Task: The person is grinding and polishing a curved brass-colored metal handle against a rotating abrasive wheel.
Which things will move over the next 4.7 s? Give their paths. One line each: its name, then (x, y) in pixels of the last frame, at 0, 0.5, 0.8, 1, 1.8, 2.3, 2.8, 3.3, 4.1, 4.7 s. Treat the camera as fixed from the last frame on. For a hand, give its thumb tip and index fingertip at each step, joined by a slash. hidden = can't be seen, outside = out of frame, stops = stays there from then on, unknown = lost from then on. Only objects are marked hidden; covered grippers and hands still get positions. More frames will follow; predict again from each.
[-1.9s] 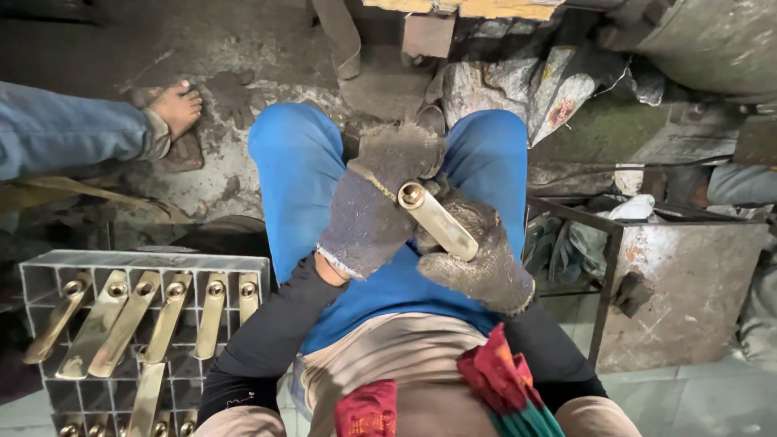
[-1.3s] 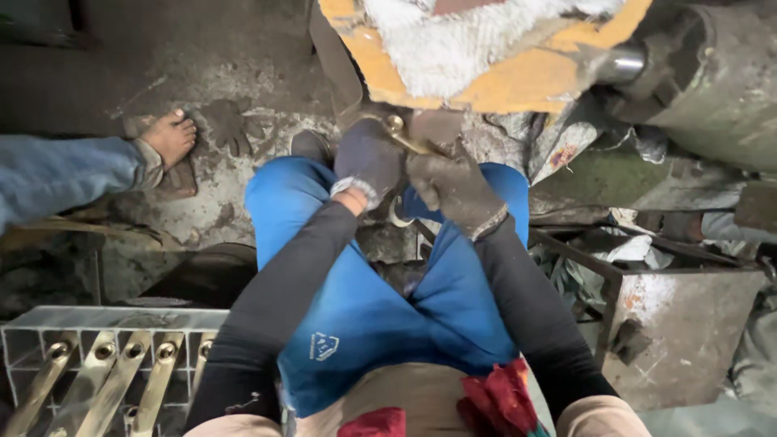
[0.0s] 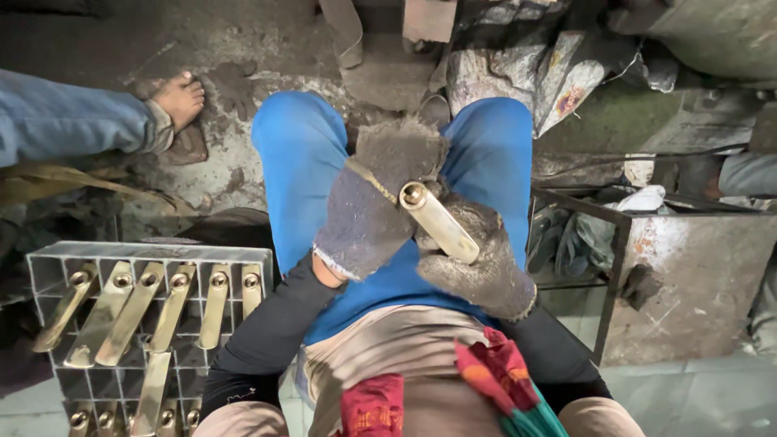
curved brass lever handle: (438, 222) (425, 182) (401, 66) (408, 52) (394, 51) (445, 207) (411, 111) (398, 53) (389, 244) (396, 114)
dark polishing compound block: (640, 286) (640, 286) (640, 286) (640, 286) (640, 286) (640, 286) (640, 286) (640, 286) (640, 286) (628, 241)
left hand: (426, 195)/(430, 156) (406, 178)/(409, 143) (397, 104)/(392, 102) (414, 87)/(408, 87) (395, 65)/(389, 64) (435, 175)/(437, 141) (401, 124)/(408, 112) (403, 81)/(401, 81) (431, 220)/(433, 204) (452, 147)/(448, 141)
right hand: (423, 270)/(429, 243) (414, 220)/(420, 201) (414, 85)/(403, 85) (429, 80)/(420, 72) (404, 80)/(400, 83) (424, 254)/(431, 218) (406, 138)/(401, 107) (425, 61)/(410, 58) (529, 282)/(541, 269) (672, 248)/(648, 227)

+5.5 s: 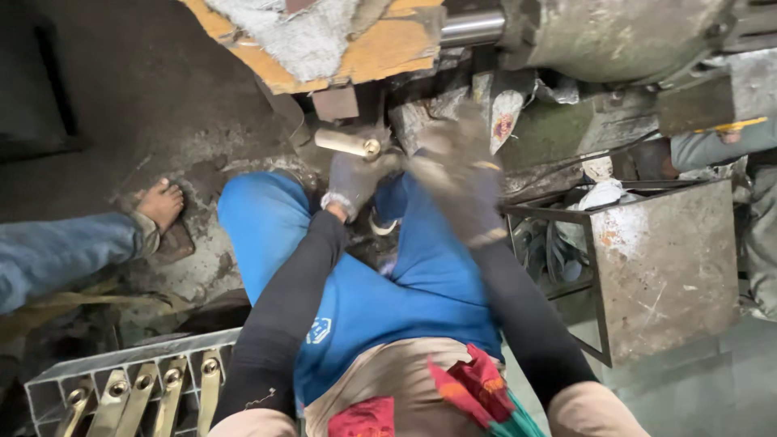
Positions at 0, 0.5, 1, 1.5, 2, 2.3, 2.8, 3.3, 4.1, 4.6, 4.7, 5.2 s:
curved brass lever handle: (347, 143) (404, 262) (403, 237) (333, 152) (349, 144) (347, 142) (352, 142) (370, 187) (418, 313) (367, 220) (352, 190) hidden
left hand: (393, 163)/(380, 159) (464, 287)/(446, 256) (361, 258)/(366, 236) (301, 142)/(324, 154) (313, 143)/(331, 148) (295, 125)/(338, 141) (302, 126)/(339, 142) (308, 148)/(337, 159) (370, 338)/(414, 297) (336, 229)/(352, 208) (332, 199)/(336, 177) (310, 149)/(335, 158)
right hand: (428, 170)/(427, 148) (591, 264)/(612, 267) (405, 236)/(409, 225) (324, 153)/(332, 140) (344, 149)/(347, 135) (359, 156)/(358, 149) (363, 163)/(360, 154) (357, 154)/(359, 154) (420, 280)/(428, 269) (367, 220)/(374, 200) (354, 190)/(360, 168) (344, 155)/(348, 135)

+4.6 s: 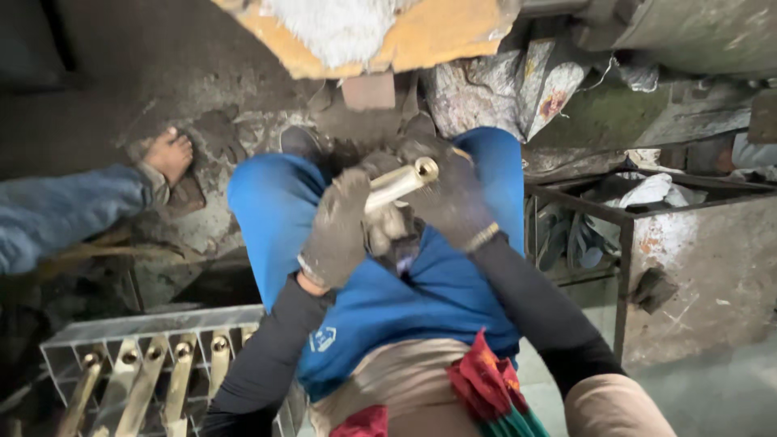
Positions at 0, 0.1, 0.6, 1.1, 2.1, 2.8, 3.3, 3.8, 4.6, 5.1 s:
curved brass lever handle: (399, 185) (384, 146) hidden hidden (433, 231) (437, 250) (374, 122) (388, 92) (477, 302) (424, 217)
dark polishing compound block: (652, 289) (652, 289) (652, 289) (652, 289) (652, 289) (652, 289) (652, 289) (652, 289) (652, 289) (655, 267)
left hand: (368, 197)/(384, 171) (364, 159)/(368, 131) (337, 90)/(365, 104) (320, 88)/(364, 104) (360, 227)/(436, 238) (411, 265)/(426, 233) (338, 108)/(370, 126) (338, 78)/(383, 93) (503, 363)/(493, 319) (453, 262)/(440, 231)
right hand: (398, 181)/(407, 159) (385, 144)/(393, 118) (374, 98)/(380, 74) (374, 113)/(378, 100) (443, 208)/(450, 185) (438, 227)/(445, 198) (365, 113)/(368, 101) (385, 95)/(387, 85) (469, 330)/(495, 309) (638, 265)/(654, 272)

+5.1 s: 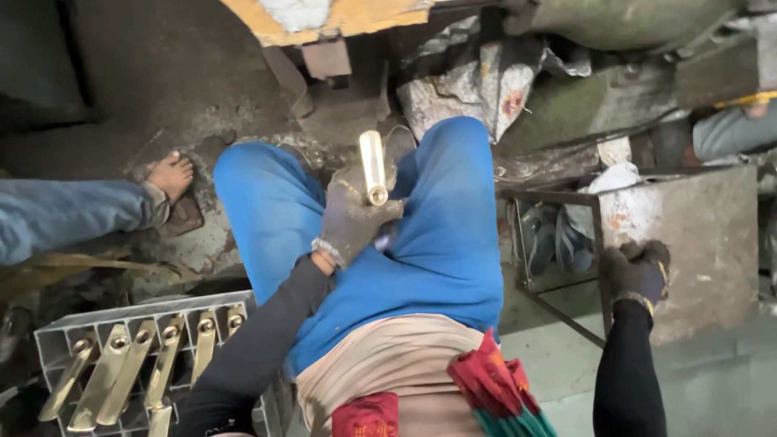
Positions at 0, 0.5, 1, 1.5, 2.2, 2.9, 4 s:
curved brass lever handle: (373, 168) (349, 110) (340, 101) (369, 149) (358, 124) (361, 108) (377, 203)
dark polishing compound block: (631, 251) (359, 92) (342, 65) (628, 239) (629, 261) stops
left hand: (402, 211)/(390, 183) (361, 143)/(355, 141) (361, 141)/(357, 139) (403, 197)/(387, 166) (311, 88)/(357, 103) (354, 110)/(357, 99) (344, 205)/(347, 170)
right hand: (613, 250)/(630, 256) (359, 127)/(368, 105) (338, 96)/(360, 57) (606, 224)/(630, 236) (340, 144)/(350, 127) (331, 105)/(336, 104) (334, 222)/(346, 203)

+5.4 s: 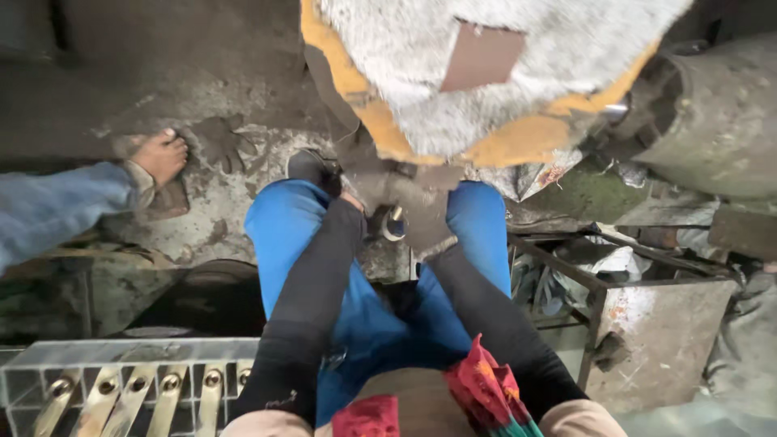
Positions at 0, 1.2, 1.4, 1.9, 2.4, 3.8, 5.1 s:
curved brass lever handle: hidden (399, 205) (407, 226) (428, 281) (450, 339) (461, 291) outside
left hand: (406, 183)/(407, 166) (396, 193)/(407, 171) (399, 205)/(402, 174) (387, 181)/(383, 153) (405, 329)/(416, 309) (388, 302)/(391, 283) outside
right hand: (401, 201)/(392, 184) (393, 221)/(400, 207) (398, 205)/(406, 193) (387, 199)/(386, 189) (433, 389)/(447, 357) (418, 334)/(412, 318) (406, 355)/(395, 347)

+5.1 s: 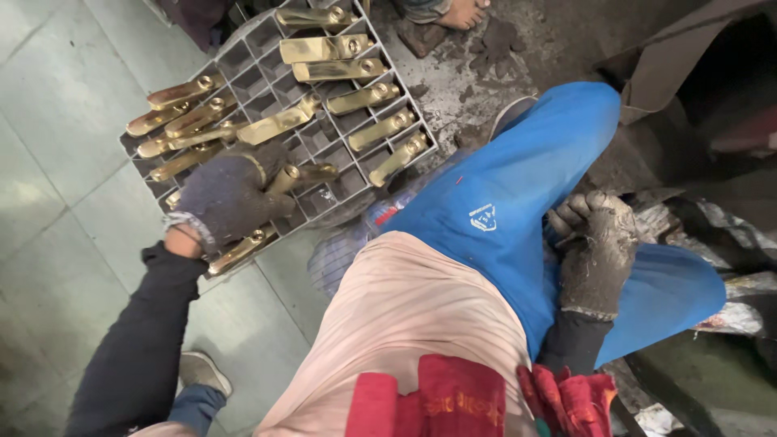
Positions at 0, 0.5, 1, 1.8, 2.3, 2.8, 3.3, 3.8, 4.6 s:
curved brass lever handle: (279, 185) (343, 173) (348, 179) (342, 175) (342, 175) (342, 175) hidden hidden hidden
left hand: (300, 203)/(287, 170) (350, 192)/(343, 156) (345, 179)/(340, 143) (661, 228)/(643, 219) (605, 220)/(605, 221) (610, 227)/(602, 226) (625, 227)/(642, 221) (573, 201)/(570, 205) (638, 260)/(644, 251)
right hand: (580, 210)/(584, 194) (585, 198)/(588, 186) (584, 192)/(585, 183) (622, 232)/(651, 226) (651, 214)/(639, 213) (658, 220)/(645, 217) (690, 244)/(670, 241) (664, 236)/(649, 227) outside

